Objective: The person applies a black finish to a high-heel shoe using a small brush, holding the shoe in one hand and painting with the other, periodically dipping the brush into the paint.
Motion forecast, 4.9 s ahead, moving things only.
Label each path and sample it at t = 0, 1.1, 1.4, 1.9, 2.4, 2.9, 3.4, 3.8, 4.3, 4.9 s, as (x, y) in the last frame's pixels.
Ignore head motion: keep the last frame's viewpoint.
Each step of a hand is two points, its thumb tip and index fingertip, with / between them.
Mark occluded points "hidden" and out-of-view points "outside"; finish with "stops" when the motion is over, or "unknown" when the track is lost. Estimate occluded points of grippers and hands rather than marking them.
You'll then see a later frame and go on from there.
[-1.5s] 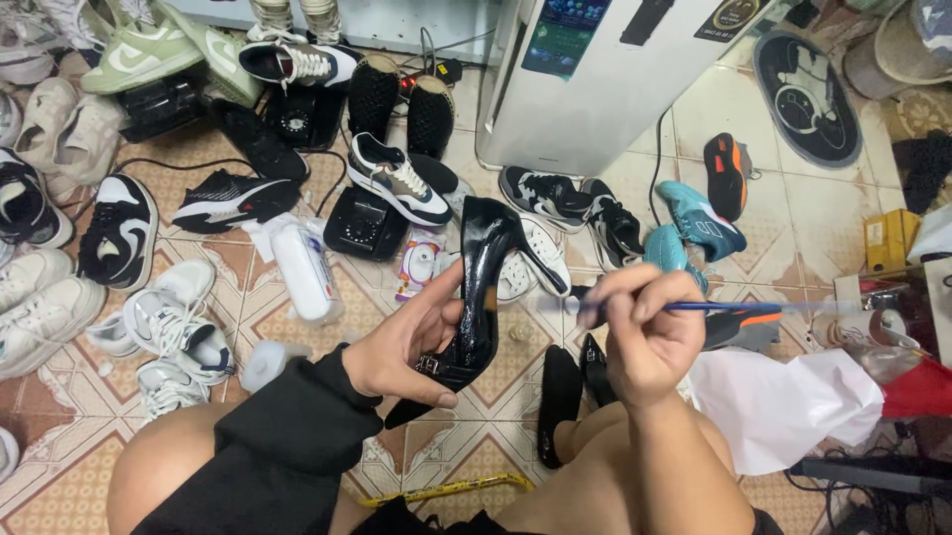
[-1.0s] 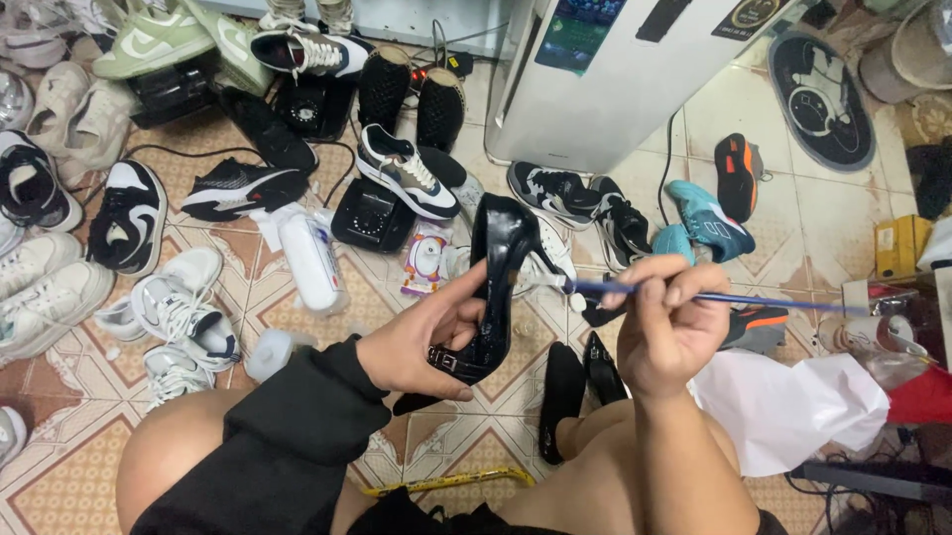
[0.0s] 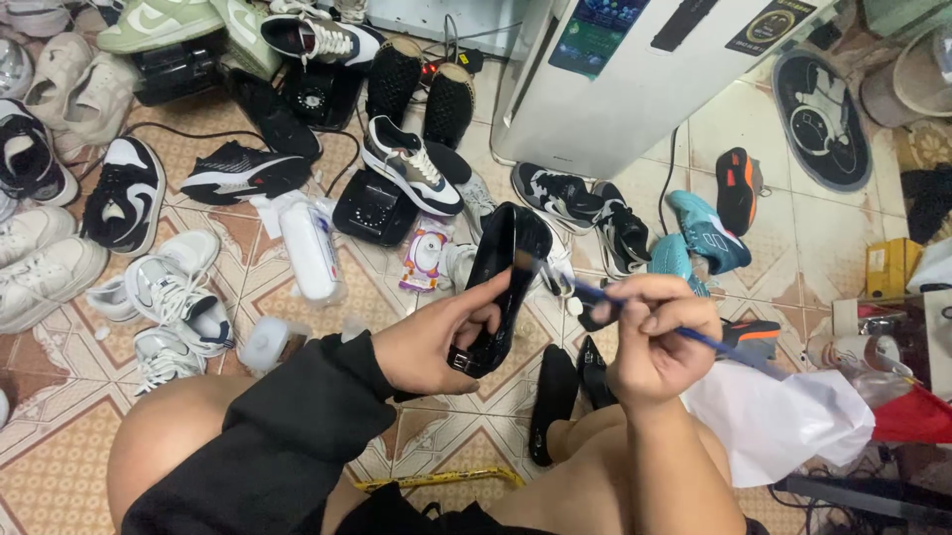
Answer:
black high-heel shoe with buckles: (498, 297) (488, 279) (473, 271) (452, 253) (448, 251) (458, 256) (471, 268) (481, 276) (493, 285) (496, 287)
blue long-handled paintbrush: (684, 333) (679, 336) (669, 336) (632, 342) (659, 326) (644, 318) (684, 303) (668, 304) (701, 297) (701, 303)
left hand: (471, 384)/(508, 269) (477, 370)/(491, 244) (480, 356)/(475, 219) (478, 330)/(450, 214) (476, 327)/(443, 208) (480, 334)/(438, 211) (480, 361)/(464, 217) (477, 372)/(478, 227) (479, 385)/(494, 241) (476, 386)/(499, 251)
right hand: (632, 300)/(655, 317) (598, 323)/(627, 341) (597, 320)/(623, 337) (561, 320)/(581, 332) (583, 300)/(599, 316) (587, 307)/(614, 321) (623, 278)/(646, 294) (628, 299)/(654, 309) (656, 280)/(674, 300) (668, 277)/(685, 303)

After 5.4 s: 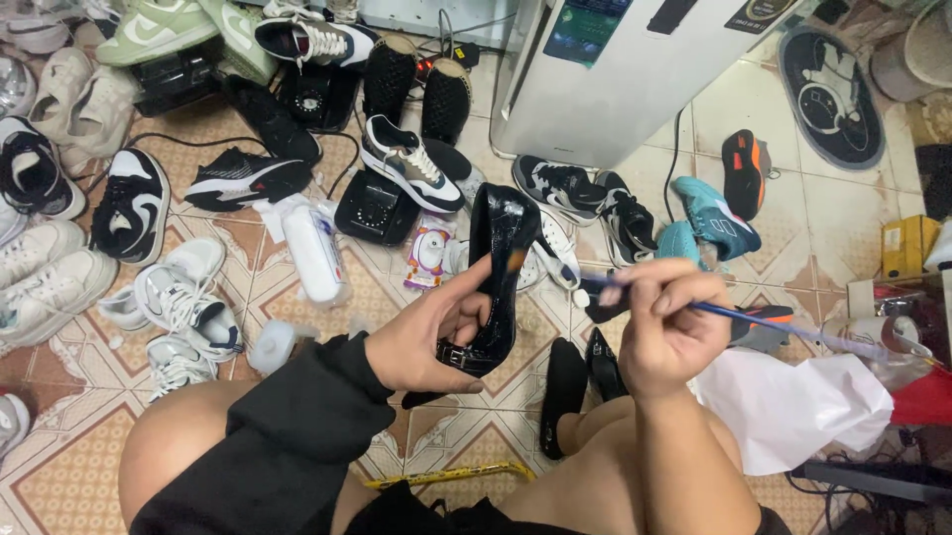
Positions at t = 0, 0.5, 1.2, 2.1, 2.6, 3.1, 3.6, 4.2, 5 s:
black high-heel shoe with buckles: (495, 290) (491, 287) (477, 277) (454, 261) (452, 255) (443, 260) stops
blue long-handled paintbrush: (699, 306) (689, 309) (662, 336) (646, 331) (606, 343) (661, 298) (638, 312) (640, 322) (618, 321)
left hand: (473, 389)/(497, 255) (475, 387)/(489, 249) (478, 368)/(475, 232) (480, 351)/(454, 223) (476, 340)/(463, 228) (479, 337)/(433, 210) (478, 335)/(407, 203) (477, 332)/(403, 205) (476, 327)/(404, 204)
right hand: (640, 279)/(666, 298) (630, 295)/(659, 311) (605, 313)/(626, 330) (574, 319)/(598, 333) (531, 333)/(550, 349) (598, 284)/(620, 301) (581, 301)/(607, 314) (578, 309)/(605, 320) (561, 318)/(586, 315)

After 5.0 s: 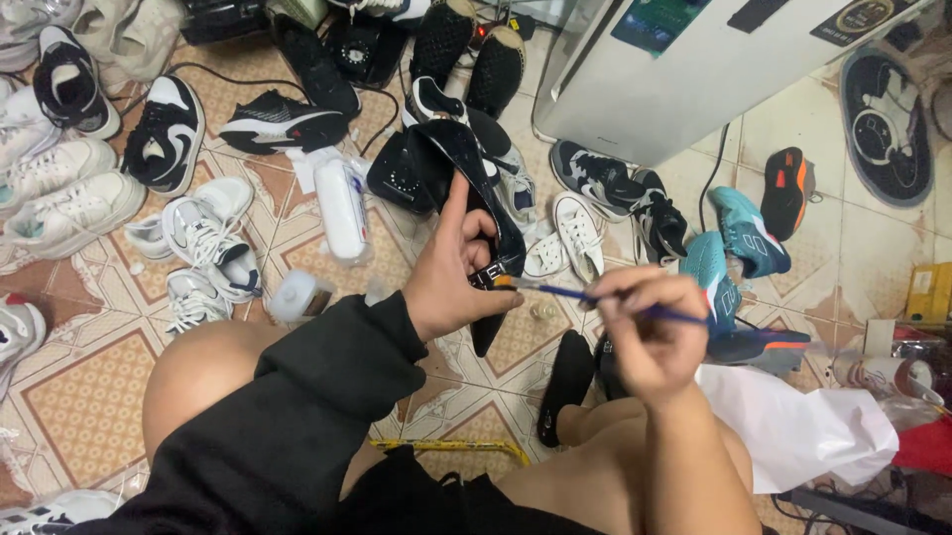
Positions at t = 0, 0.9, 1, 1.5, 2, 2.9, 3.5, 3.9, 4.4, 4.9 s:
black high-heel shoe with buckles: (485, 226) (480, 222) (479, 220) (479, 221) (468, 209) (472, 211) (489, 230) (495, 236) (503, 241) (512, 250)
blue long-handled paintbrush: (669, 314) (708, 316) (670, 324) (688, 310) (661, 327) (678, 299) (686, 279) (717, 292) (718, 287) (719, 283)
left hand: (514, 300)/(458, 163) (514, 299)/(445, 164) (511, 298)/(446, 163) (511, 300)/(451, 170) (505, 298)/(474, 174) (505, 299)/(479, 174) (519, 314)/(467, 177) (522, 324)/(480, 181) (519, 330)/(493, 189) (516, 346)/(507, 197)
right hand: (607, 302)/(636, 302) (638, 291)/(662, 308) (598, 306)/(620, 318) (625, 271)/(635, 292) (588, 296)/(600, 303) (607, 275)/(624, 284) (636, 263)/(663, 271) (653, 264)/(679, 279) (653, 258)/(678, 271) (664, 258)/(690, 272)

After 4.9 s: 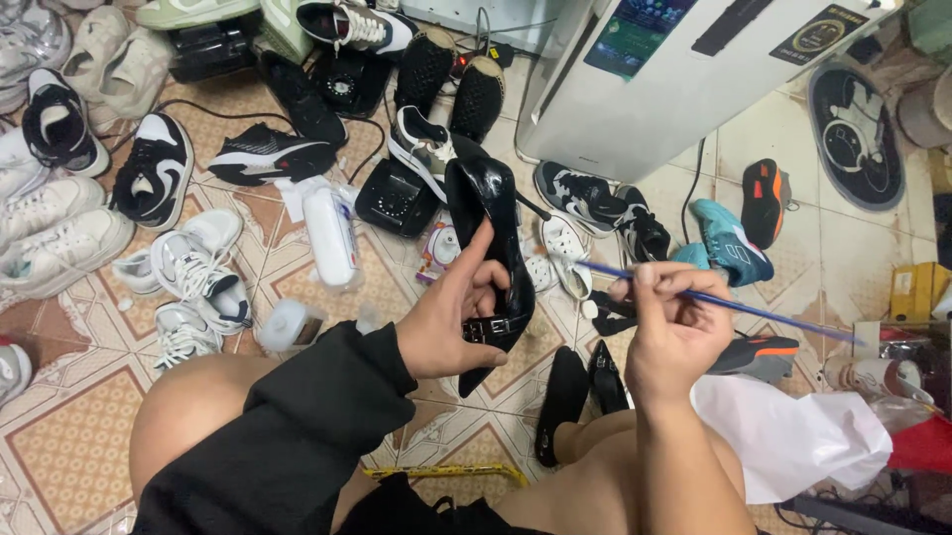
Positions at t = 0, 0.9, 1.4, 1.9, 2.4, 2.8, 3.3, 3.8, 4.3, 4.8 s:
black high-heel shoe with buckles: (495, 270) (514, 286) (519, 293) (515, 289) (499, 267) (484, 257) (463, 245) stops
blue long-handled paintbrush: (695, 294) (699, 299) (728, 299) (715, 314) (709, 312) (696, 323) (684, 326) (690, 310) (673, 308) (678, 314)
left hand: (504, 364)/(489, 219) (493, 384)/(510, 236) (492, 390)/(517, 244) (488, 382)/(509, 238) (492, 361)/(489, 213) (496, 334)/(460, 189) (467, 271)/(424, 182) (466, 273)/(421, 177) (469, 278)/(423, 181) (474, 278)/(427, 182)
right hand: (642, 272)/(667, 285) (656, 283)/(685, 297) (688, 266)/(707, 288) (665, 295)/(689, 314) (656, 300)/(680, 317) (637, 294)/(660, 315) (628, 302)/(654, 321) (629, 281)/(656, 295) (614, 293)/(643, 301) (619, 294)/(649, 309)

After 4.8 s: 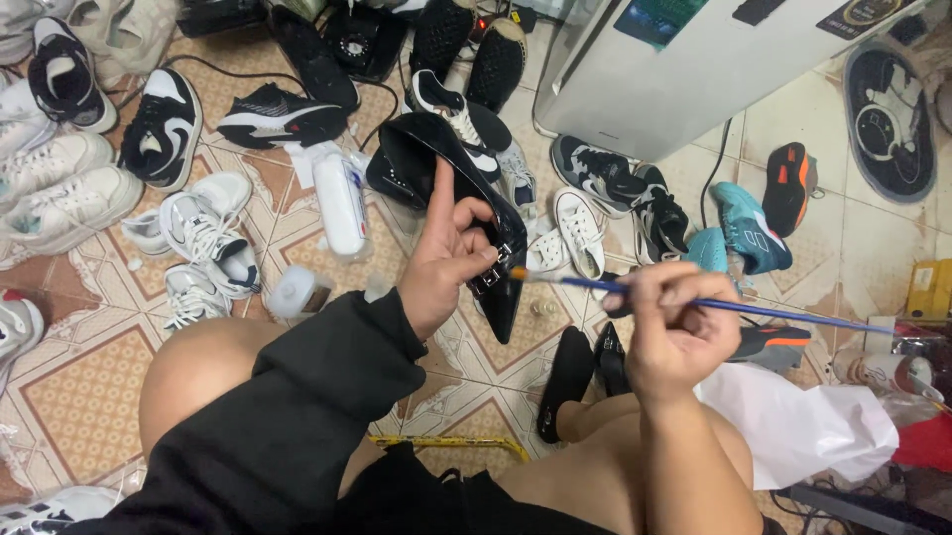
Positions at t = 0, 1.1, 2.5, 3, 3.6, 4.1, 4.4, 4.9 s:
black high-heel shoe with buckles: (479, 217) (469, 208) (482, 205) (451, 228) (443, 235) (436, 229) (441, 232) (442, 235)
blue long-handled paintbrush: (702, 302) (602, 308) (601, 318) (691, 307) (661, 325) (666, 334) (649, 329) (713, 334)
left hand: (489, 255)/(444, 152) (470, 236)/(487, 198) (489, 279)/(521, 209) (475, 292)/(507, 213) (485, 295)/(517, 219) (487, 291)/(498, 209) (489, 293)/(493, 222) (487, 294)/(492, 235)
right hand: (640, 279)/(671, 296) (584, 301)/(592, 304) (580, 309)/(582, 309) (662, 277)/(673, 286) (625, 289)/(653, 309) (610, 290)/(634, 304) (597, 291)/(625, 307) (665, 280)/(684, 302)

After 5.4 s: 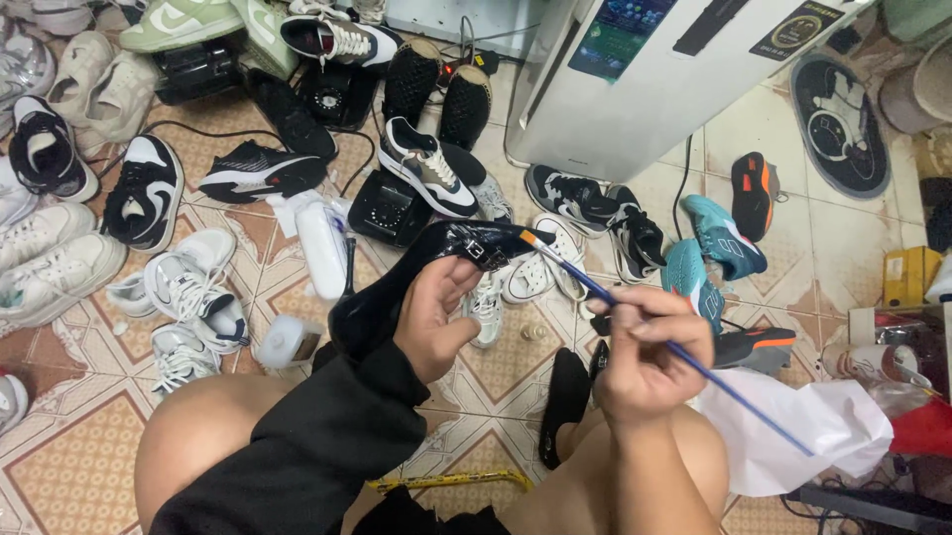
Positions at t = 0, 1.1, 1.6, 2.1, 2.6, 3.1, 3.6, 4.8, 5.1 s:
black high-heel shoe with buckles: (424, 265) (428, 254) (447, 243) (456, 237) (457, 238) (435, 248) (422, 262) (429, 281) (431, 279)
blue long-handled paintbrush: (666, 343) (639, 333) (654, 344) (669, 333) (645, 343) (638, 340) (640, 349) (677, 343) (683, 337)
left hand: (474, 322)/(480, 244) (459, 315)/(483, 243) (443, 297)/(464, 243) (429, 289)/(463, 228) (433, 290)/(463, 229) (449, 303)/(467, 246) (476, 319)/(475, 246) (484, 333)/(484, 277) (484, 331)/(483, 278)
right hand: (636, 301)/(659, 324) (585, 302)/(608, 316) (601, 304)/(618, 327) (620, 296)/(640, 313) (604, 307)/(628, 328) (582, 301)/(596, 323) (599, 310)/(628, 325) (623, 305)/(649, 322) (624, 304)/(649, 321)

